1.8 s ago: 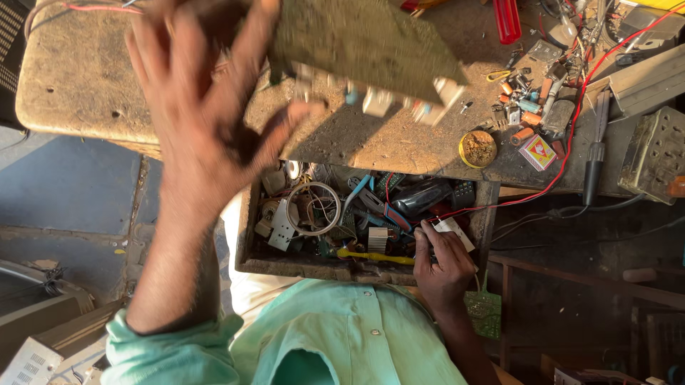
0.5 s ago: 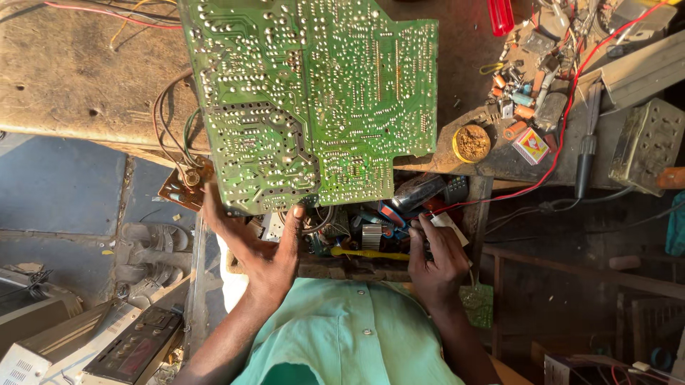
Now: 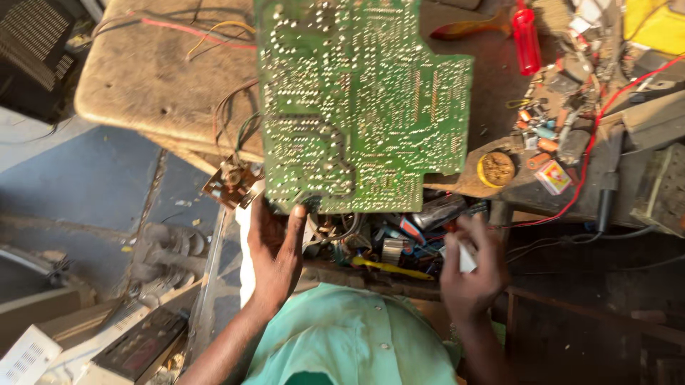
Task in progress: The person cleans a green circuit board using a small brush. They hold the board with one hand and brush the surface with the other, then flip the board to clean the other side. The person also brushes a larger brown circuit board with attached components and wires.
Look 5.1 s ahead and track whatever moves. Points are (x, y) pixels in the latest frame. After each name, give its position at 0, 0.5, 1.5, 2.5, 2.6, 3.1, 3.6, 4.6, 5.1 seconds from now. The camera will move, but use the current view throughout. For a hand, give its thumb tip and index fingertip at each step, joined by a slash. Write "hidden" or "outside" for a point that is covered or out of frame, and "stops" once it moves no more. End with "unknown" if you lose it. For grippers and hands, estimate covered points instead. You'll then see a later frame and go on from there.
left hand: (300, 208)/(286, 185) (299, 213)/(283, 181) (326, 228)/(303, 183) (322, 232)/(314, 193) (319, 231)/(311, 191) (319, 232)/(308, 191) (315, 232)/(304, 190) (314, 232)/(303, 190) (318, 232)/(310, 195)
right hand: (452, 234)/(471, 216) (448, 175)/(459, 153) (465, 146)/(472, 123) (468, 146)/(480, 126) (467, 149)/(479, 124) (470, 153)/(483, 130) stops

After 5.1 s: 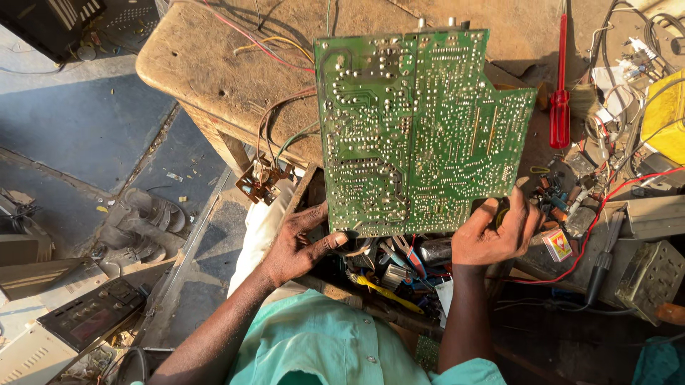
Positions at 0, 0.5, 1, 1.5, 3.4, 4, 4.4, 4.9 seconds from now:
large green and brown circuit board with wires: (417, 135) (416, 136) (413, 136) (413, 135) (443, 88) (409, 159) (397, 163) (400, 172)
left hand: (343, 239)/(343, 203) (342, 239)/(343, 202) (343, 239)/(341, 201) (348, 230)/(329, 177) (466, 15)/(451, 7) unknown
right hand: (496, 201)/(514, 185) (497, 202)/(514, 186) (497, 201)/(516, 185) (494, 193)/(512, 175) (482, 196)/(481, 189) (412, 227)/(407, 229) (422, 220)/(420, 215) (413, 300)/(416, 285)

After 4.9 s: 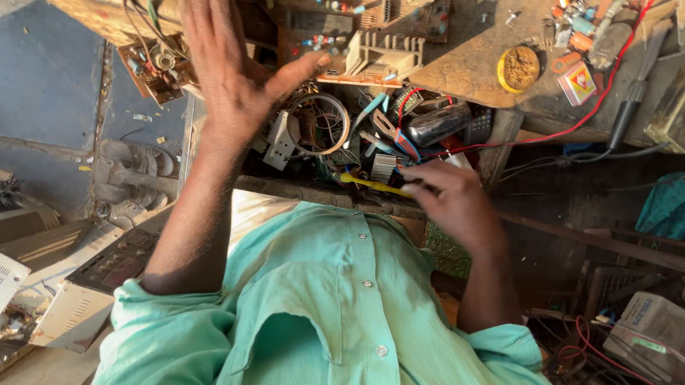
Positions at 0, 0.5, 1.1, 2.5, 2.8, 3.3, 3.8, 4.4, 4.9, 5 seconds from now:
large green and brown circuit board with wires: (359, 27) (349, 13) outside outside outside outside outside stops
left hand: (304, 73)/outside (304, 60)/outside (316, 68)/outside (321, 73)/outside (321, 71)/outside (320, 68)/outside (318, 66)/outside (321, 72)/outside stops
right hand: (407, 187)/(408, 169) (386, 149)/(385, 132) (500, 50)/(509, 32) outside outside outside outside outside outside outside

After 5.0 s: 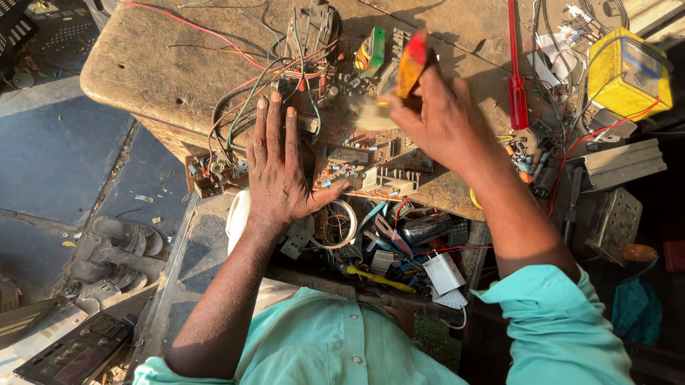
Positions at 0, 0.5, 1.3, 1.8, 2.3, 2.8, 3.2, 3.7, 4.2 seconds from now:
yellow paintbrush with red tip: (405, 81) (413, 68) (456, 109) (482, 149) (494, 131) (507, 133) (524, 131) (456, 115) (429, 126)
right hand: (394, 98)/(416, 72) (405, 80)/(430, 54) (430, 127)/(457, 102) (470, 160)/(484, 145) (483, 140)/(497, 130) (485, 124)/(501, 130) (494, 129)/(506, 132) (422, 107)/(439, 103) (424, 136)/(445, 122)

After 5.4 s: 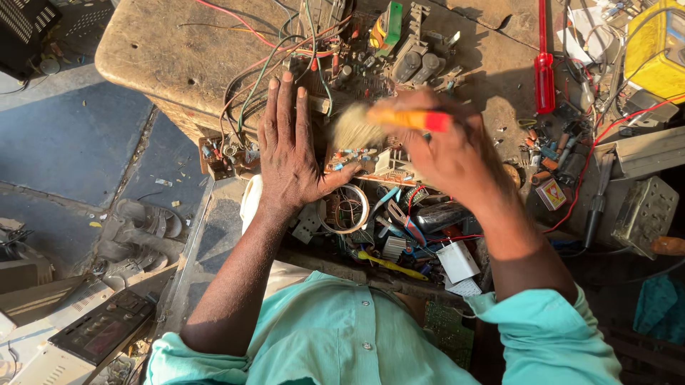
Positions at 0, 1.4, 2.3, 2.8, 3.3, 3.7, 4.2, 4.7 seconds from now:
yellow paintbrush with red tip: (391, 119) (432, 114) (397, 149) (430, 195) (403, 180) (406, 197) (400, 191) (400, 197)
left hand: (360, 168)/(299, 91) (366, 172)/(303, 91) (365, 180)/(305, 93) (367, 177)/(308, 93) (366, 176)/(308, 93) (365, 176)/(307, 92) (363, 165)/(309, 91) (358, 158)/(307, 89)
right hand: (397, 121)/(395, 107) (430, 124)/(445, 101) (377, 149)/(394, 141) (402, 174)/(406, 174) (383, 171)/(398, 177) (387, 195)/(404, 196) (392, 194)/(404, 205) (389, 184)/(401, 183)

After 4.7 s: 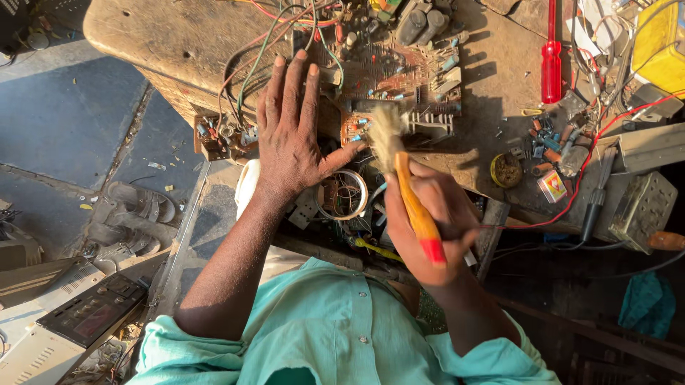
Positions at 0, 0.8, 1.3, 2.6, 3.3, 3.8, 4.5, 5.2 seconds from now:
large green and brown circuit board with wires: (380, 64) (379, 60) (383, 56) (380, 81) (377, 74) stops
yellow paintbrush with red tip: (407, 182) (517, 101) (532, 107) (499, 136) (422, 45) (394, 29) (386, 19) outside
left hand: (361, 141)/(309, 65) (360, 142)/(312, 66) (361, 142)/(311, 66) (358, 169)/(310, 92) (358, 158)/(308, 81) stops
right hand: (395, 169)/(409, 167) (474, 91)/(498, 85) (523, 109)/(530, 98) (492, 135)/(509, 130) (396, 68)/(404, 50) (378, 45)/(381, 25) (388, 32)/(399, 9) (389, 3)/outside

